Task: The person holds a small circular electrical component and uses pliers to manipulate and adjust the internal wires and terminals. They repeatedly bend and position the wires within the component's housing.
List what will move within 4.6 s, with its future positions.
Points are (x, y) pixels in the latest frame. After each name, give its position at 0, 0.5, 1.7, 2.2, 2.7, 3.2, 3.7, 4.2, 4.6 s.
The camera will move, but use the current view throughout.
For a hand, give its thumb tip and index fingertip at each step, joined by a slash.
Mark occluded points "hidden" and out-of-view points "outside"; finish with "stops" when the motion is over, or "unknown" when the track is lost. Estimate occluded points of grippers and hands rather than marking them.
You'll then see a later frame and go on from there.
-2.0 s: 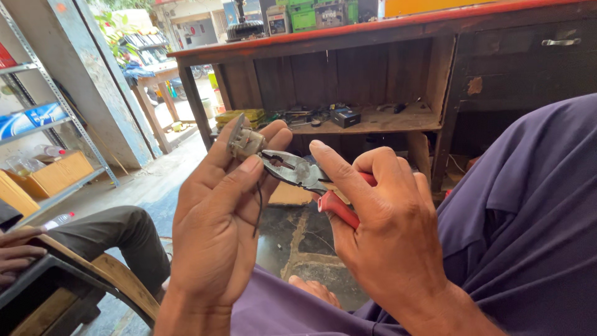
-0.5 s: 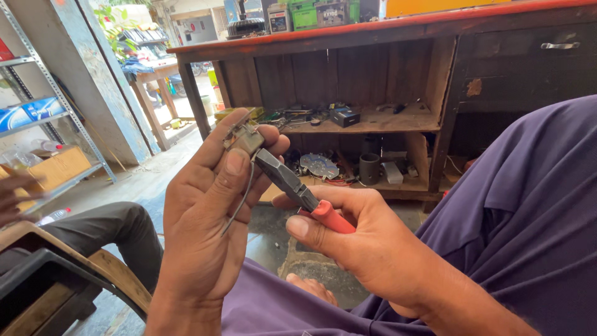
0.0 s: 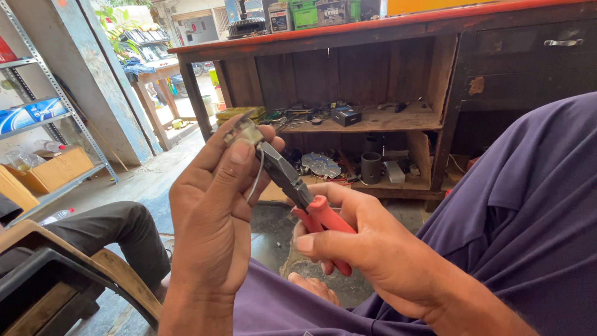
small round battery gauge with wire: (245, 135) (227, 123) (238, 128) (238, 134) (229, 142) (225, 141) (224, 140) (236, 141) (232, 144)
red-handled pliers: (304, 199) (292, 188) (315, 169) (314, 179) (308, 187) stops
left hand: (239, 146)/(250, 120) (220, 139)/(235, 123) (236, 140)/(239, 121) (234, 144)/(236, 125) (222, 144)/(238, 124) (221, 141)/(239, 124) (223, 141)/(239, 123) (259, 147)/(235, 116) (275, 155)/(235, 116)
right hand: (300, 243)/(292, 216) (295, 232)/(280, 226) (310, 196)/(326, 174) (310, 205)/(321, 192) (296, 216)/(310, 215) (299, 218)/(320, 231) (294, 216)/(314, 241) (301, 210)/(319, 222) (299, 214)/(315, 221)

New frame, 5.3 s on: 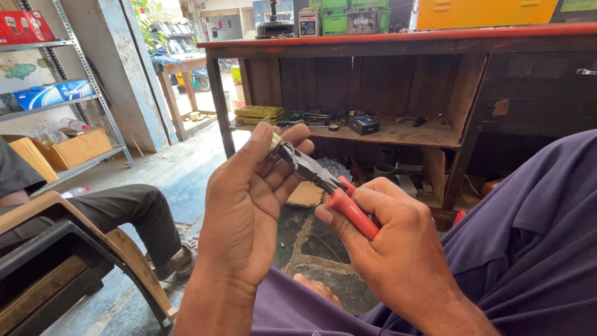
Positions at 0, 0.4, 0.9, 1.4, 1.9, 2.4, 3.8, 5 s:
small round battery gauge with wire: (274, 140) (273, 138) (271, 132) (249, 123) (268, 122) (270, 124) (279, 118) (269, 126)
red-handled pliers: (334, 188) (334, 187) (333, 185) (322, 185) (316, 192) (318, 192) (346, 173) (342, 180)
left hand: (256, 131)/(283, 130) (251, 128)/(288, 127) (253, 127)/(279, 128) (223, 130)/(254, 121) (244, 126)/(284, 120) (247, 130)/(283, 128) (271, 130)/(286, 133) (262, 133)/(282, 132)
right hand: (319, 211)/(334, 213) (323, 210)/(336, 213) (322, 210)/(332, 206) (326, 213)/(306, 230) (328, 206)/(301, 243) (327, 206)/(320, 254) (337, 197)/(346, 190) (331, 207)/(338, 197)

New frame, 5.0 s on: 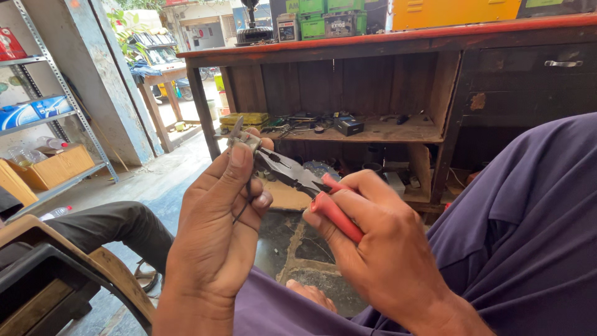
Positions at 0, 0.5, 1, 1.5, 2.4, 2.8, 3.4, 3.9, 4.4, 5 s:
small round battery gauge with wire: (243, 140) (244, 135) (240, 137) (241, 137) (245, 137) (243, 140) (247, 131) (258, 118) (255, 84) (284, 104)
red-handled pliers: (319, 189) (322, 186) (321, 178) (320, 179) (323, 192) (338, 177) (366, 156) (397, 35) (340, 38) (385, 44)
left hand: (237, 147)/(258, 144) (237, 144)/(257, 138) (228, 144)/(248, 137) (230, 147)/(253, 143) (239, 146)/(259, 137) (238, 147)/(253, 134) (224, 143)/(270, 131) (234, 122)/(277, 114) (223, 99)/(268, 95) (253, 115)/(307, 123)
right hand: (310, 216)/(317, 206) (310, 213)/(319, 205) (307, 207)/(312, 200) (315, 212)/(322, 193) (321, 213)/(332, 180) (325, 198)/(327, 189) (353, 175)/(334, 176) (338, 98)/(343, 81) (290, 65)/(295, 58) (324, 105)/(319, 75)

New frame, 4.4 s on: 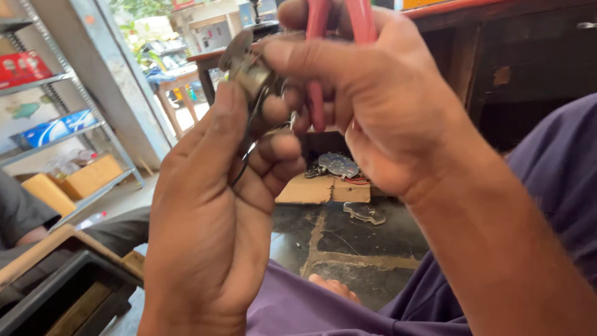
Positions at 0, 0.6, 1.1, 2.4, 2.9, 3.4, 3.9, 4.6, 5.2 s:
small round battery gauge with wire: (249, 72) (282, 90) (292, 95) (284, 124) (300, 100) (284, 107) (293, 123) (292, 120) (300, 124)
red-handled pliers: (336, 11) (385, 11) (370, 43) (359, 125) (344, 150) (426, 47) (398, 62) (400, 61) (396, 54)
left hand: (216, 91)/(264, 82) (249, 104)/(308, 109) (271, 112)/(317, 99) (252, 115)/(282, 120) (247, 129)/(282, 116) (301, 134)/(281, 110) (315, 148)/(284, 112) (317, 146)/(287, 113) (321, 151)/(301, 123)
right hand: (283, 47)/(289, 39) (321, 87)/(317, 56) (330, 90)/(304, 108) (315, 116)/(342, 82) (294, 138)/(339, 98) (360, 83)/(378, 69) (332, 112)/(348, 104) (343, 110)/(350, 101) (358, 89)/(356, 101)

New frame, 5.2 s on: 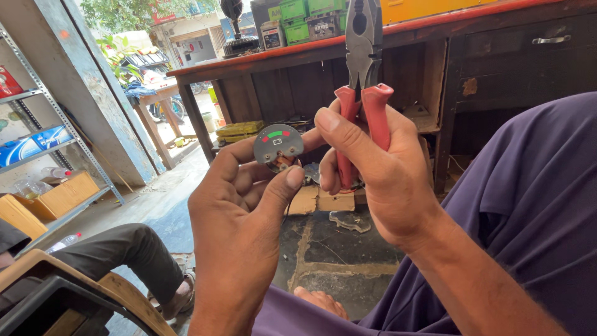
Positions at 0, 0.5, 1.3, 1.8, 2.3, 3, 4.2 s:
small round battery gauge with wire: (278, 147) (265, 135) (242, 159) (217, 158) (213, 149) (215, 140) (216, 144)
red-handled pliers: (362, 84) (359, 86) (357, 156) (341, 150) (300, 173) (304, 169) (315, 172)
left hand: (298, 173)/(278, 145) (286, 160)/(264, 127) (219, 165)/(242, 155) (241, 165)/(225, 148) (243, 160)/(210, 145) (248, 162)/(209, 134) (244, 168)/(215, 135)
right hand: (328, 116)/(328, 125) (337, 107)/(321, 120) (335, 155)/(323, 175) (321, 169)/(316, 155) (314, 192)/(299, 145) (313, 182)/(294, 129) (322, 182)/(301, 136)

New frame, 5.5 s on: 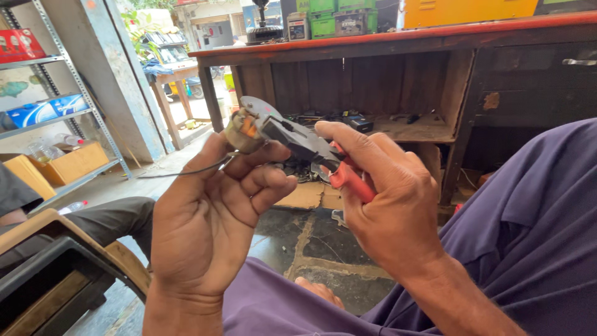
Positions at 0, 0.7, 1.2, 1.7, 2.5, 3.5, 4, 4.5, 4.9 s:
small round battery gauge with wire: (252, 125) (248, 144) (240, 134) (261, 140) (260, 137) (235, 124) (255, 150) (247, 145) (249, 148)
red-handled pliers: (335, 162) (336, 165) (337, 156) (335, 155) (339, 155) (325, 161) (326, 162) (324, 169) (322, 179)
left hand: (206, 140)/(255, 124) (187, 134)/(256, 150) (195, 131)/(241, 133) (215, 130)/(258, 132) (213, 126)/(260, 132) (196, 122)/(245, 128) (233, 140)/(257, 124) (245, 155)/(247, 115) (250, 155)/(253, 122)
right hand: (344, 165)/(323, 121) (337, 168)/(325, 125) (336, 166)/(334, 123) (338, 166)/(340, 114) (344, 168)/(338, 113) (329, 175)/(316, 126) (340, 179)/(328, 139) (336, 180)/(323, 141) (323, 190)/(321, 164)

